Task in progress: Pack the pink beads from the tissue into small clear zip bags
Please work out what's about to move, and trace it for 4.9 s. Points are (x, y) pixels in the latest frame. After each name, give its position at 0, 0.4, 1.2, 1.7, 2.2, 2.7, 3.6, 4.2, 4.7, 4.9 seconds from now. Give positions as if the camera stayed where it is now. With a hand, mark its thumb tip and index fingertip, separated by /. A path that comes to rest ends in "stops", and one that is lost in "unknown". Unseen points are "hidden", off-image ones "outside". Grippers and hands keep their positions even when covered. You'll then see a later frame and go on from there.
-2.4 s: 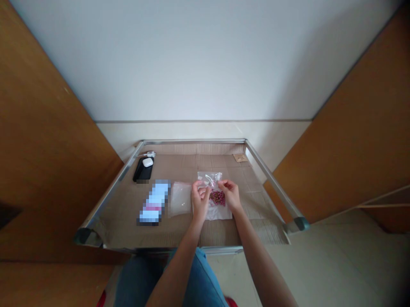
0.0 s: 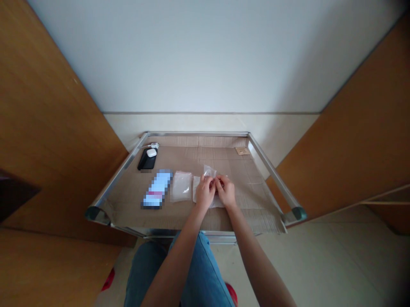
small clear zip bag: (210, 174) (212, 174) (208, 174) (215, 172) (216, 176) (215, 177) (183, 183) (182, 185) (184, 181) (184, 182)
left hand: (215, 182)/(216, 181) (214, 182)/(216, 182) (211, 178)/(210, 180) (211, 176)/(213, 176) (216, 179)/(220, 182) (217, 176)/(219, 179) (195, 197)/(186, 183) (189, 199)/(187, 196) (192, 180)/(179, 168) (192, 178)/(186, 165)
right hand: (217, 179)/(213, 180) (217, 178)/(215, 181) (218, 180)/(217, 179) (224, 174)/(220, 176) (225, 174)/(222, 178) (227, 172)/(224, 182) (215, 179)/(217, 183) (217, 179)/(217, 181) (221, 177)/(220, 175) (226, 175)/(224, 177)

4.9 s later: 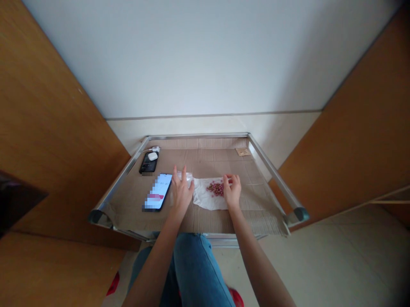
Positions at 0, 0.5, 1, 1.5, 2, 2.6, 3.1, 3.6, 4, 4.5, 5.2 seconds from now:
left hand: (192, 180)/(185, 167) (192, 184)/(187, 174) (176, 187)/(176, 183) (172, 187)/(173, 186) stops
right hand: (225, 176)/(224, 178) (237, 175)/(232, 179) (240, 175)/(234, 179) stops

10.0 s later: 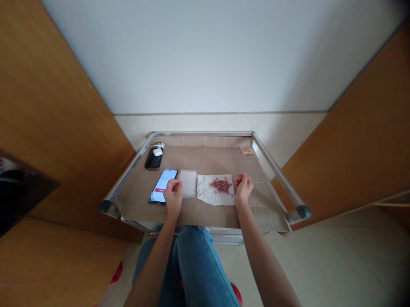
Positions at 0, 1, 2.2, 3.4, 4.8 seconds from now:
small clear zip bag: (188, 183) (188, 183) (200, 183) (214, 187) (208, 191)
left hand: (181, 182)/(180, 184) (186, 183)/(184, 180) (208, 181)/(210, 183) (217, 190)/(218, 169) (215, 194)/(211, 182)
right hand: (246, 173)/(240, 178) (245, 173)/(240, 178) (226, 175)/(225, 179) (218, 187)/(212, 180) (232, 198)/(232, 197)

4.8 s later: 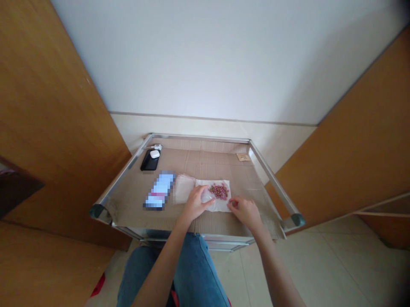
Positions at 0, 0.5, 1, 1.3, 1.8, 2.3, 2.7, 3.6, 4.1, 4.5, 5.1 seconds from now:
right hand: (231, 204)/(230, 203) (216, 194)/(214, 195) (216, 198)/(214, 195) (216, 197)/(215, 196) (217, 195)/(213, 194) (218, 196)/(216, 194) (217, 195)/(217, 196) (220, 195)/(217, 194) (218, 194)/(217, 194) (216, 195)/(215, 196) (215, 196)/(213, 193)

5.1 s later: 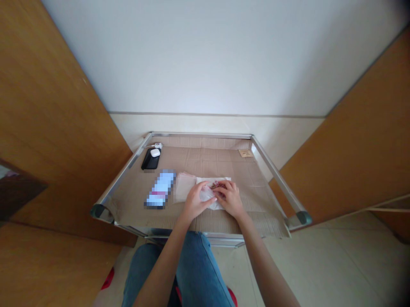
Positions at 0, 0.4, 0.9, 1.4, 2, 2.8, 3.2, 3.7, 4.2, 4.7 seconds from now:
small clear zip bag: (206, 194) (206, 194) (206, 194) (207, 194) (206, 194) (209, 195) (208, 195) (210, 201) (211, 201) (213, 206)
small bunch of pink beads: hidden hidden hidden hidden hidden hidden hidden (208, 209) (208, 211) (216, 214)
left hand: (214, 198)/(209, 183) (214, 198)/(208, 183) (214, 199)/(208, 183) (215, 201)/(210, 184) (213, 198)/(207, 182) (215, 201)/(212, 184) (212, 201)/(210, 183) (206, 191)/(206, 189) (206, 191)/(204, 189) (210, 195)/(207, 192)

